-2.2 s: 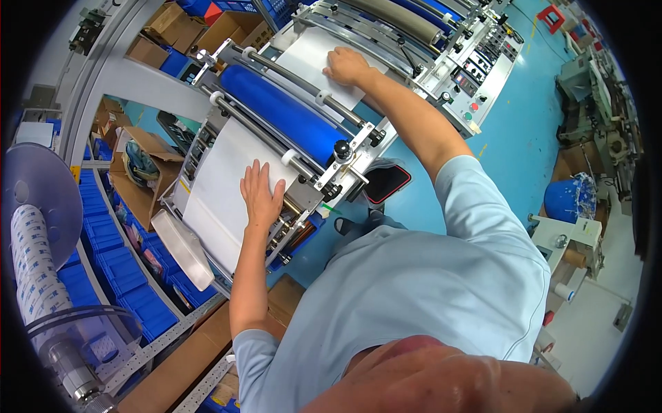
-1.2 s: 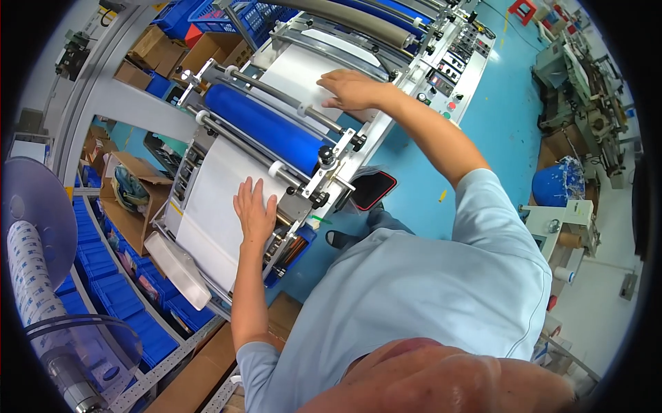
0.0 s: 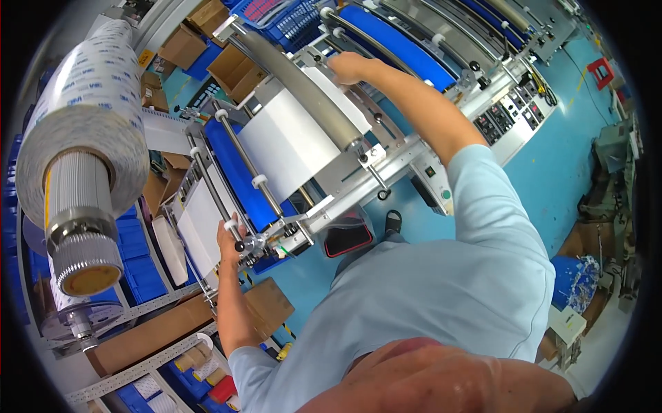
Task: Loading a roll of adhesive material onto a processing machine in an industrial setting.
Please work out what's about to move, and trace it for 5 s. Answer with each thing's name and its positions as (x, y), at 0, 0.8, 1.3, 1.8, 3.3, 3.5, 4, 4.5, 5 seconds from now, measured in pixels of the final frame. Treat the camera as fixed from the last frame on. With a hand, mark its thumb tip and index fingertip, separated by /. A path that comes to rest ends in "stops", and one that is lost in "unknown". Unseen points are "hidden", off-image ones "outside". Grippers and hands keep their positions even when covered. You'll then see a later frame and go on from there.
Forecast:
left hand: (241, 227)/(235, 214) (244, 228)/(237, 216) (242, 225)/(240, 211) (239, 217)/(238, 206) (243, 220)/(237, 206) (246, 219)/(241, 203) (238, 212)/(238, 203) stops
right hand: (340, 82)/(340, 75) (314, 60)/(306, 56) (381, 126)/(384, 120) (344, 114)/(345, 104) (348, 110)/(347, 94) (353, 115)/(353, 98) (351, 115)/(350, 101) (357, 107)/(366, 95) (414, 138)/(409, 122)

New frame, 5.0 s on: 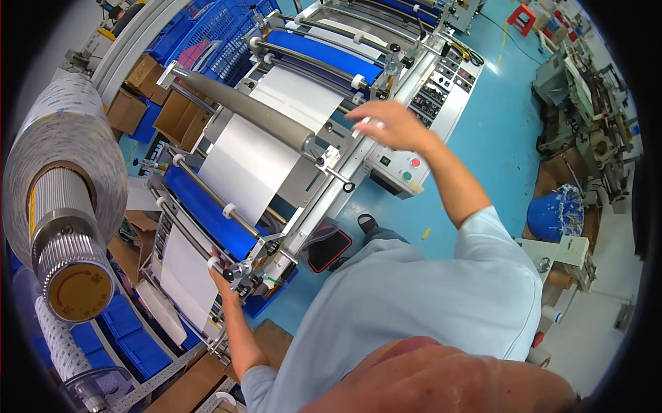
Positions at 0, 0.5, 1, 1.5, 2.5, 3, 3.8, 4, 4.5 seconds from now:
long white sheet of material: (250, 165) (282, 115) (294, 108) (285, 110) (309, 101) (313, 88) (318, 122) (308, 111) (307, 99)
left hand: (213, 254)/(219, 249) (205, 279)/(203, 266) (201, 280)/(198, 274) (348, 241)/(345, 242) (405, 145)/(398, 143) (403, 147)/(401, 151) (390, 157)/(385, 170) (383, 158)/(384, 173) (442, 116)/(440, 123)
right hand: (359, 128)/(351, 116) (373, 49)/(366, 44) (369, 59)/(371, 53) (377, 51)/(376, 44) (392, 54)/(383, 47) (392, 55)/(384, 49) stops

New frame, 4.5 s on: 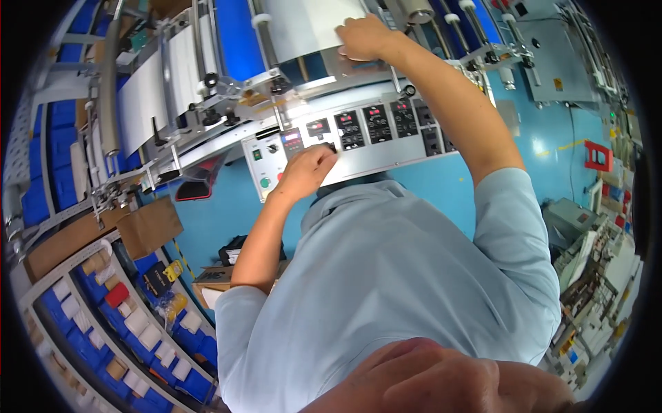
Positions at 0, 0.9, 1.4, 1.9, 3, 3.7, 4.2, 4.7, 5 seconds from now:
long white sheet of material: (186, 67) (184, 68) (314, 11) (301, 17) (281, 10) (287, 4) (288, 2) (282, 7) (284, 15)
left hand: (334, 158)/(330, 161) (295, 182)/(285, 170) outside outside (349, 28)/outside (342, 26)/outside (346, 21)/outside (342, 21)/(329, 1) (346, 24)/(331, 1)
right hand: (343, 51)/(345, 35) (345, 49)/(343, 35) (351, 51)/(348, 44) (332, 73)/(330, 55) (356, 131)/(353, 106) (437, 34)/(437, 23) (410, 29)/(406, 24) outside outside

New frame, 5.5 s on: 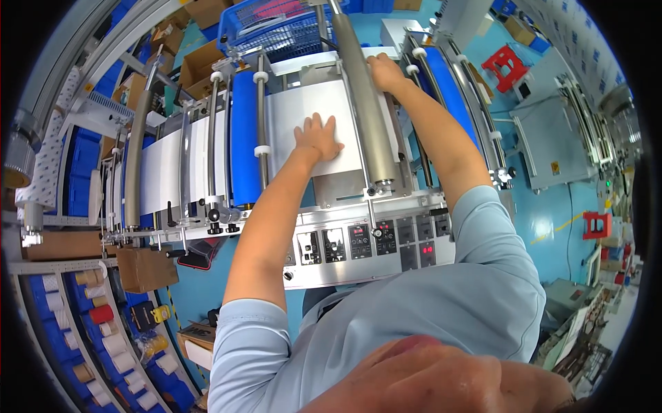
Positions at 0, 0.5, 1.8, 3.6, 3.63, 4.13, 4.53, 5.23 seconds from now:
left hand: (341, 145)/(332, 118) (336, 143)/(333, 120) (338, 151)/(330, 135) (342, 162)/(340, 147) stops
right hand: (375, 71)/(371, 64) (378, 117)/(377, 103) (398, 165)/(392, 153) (446, 205)/(452, 205) (444, 204)/(451, 203) (437, 209)/(442, 201) (388, 153)/(385, 141) (381, 157)/(376, 143)

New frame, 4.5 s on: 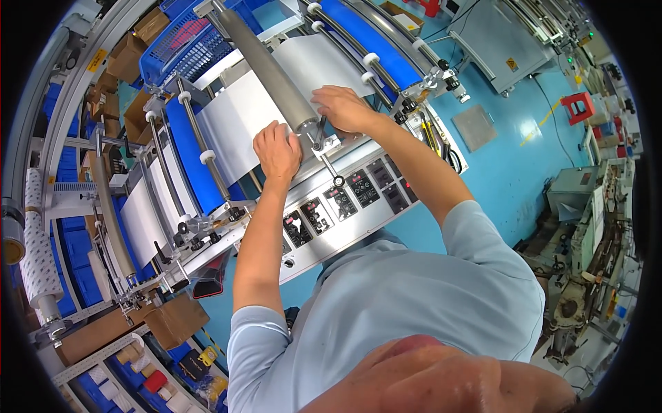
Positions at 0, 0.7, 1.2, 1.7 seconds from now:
right hand: (323, 108)/(316, 99) (321, 116)/(311, 106) (327, 118)/(319, 107) (355, 107)/(359, 98)

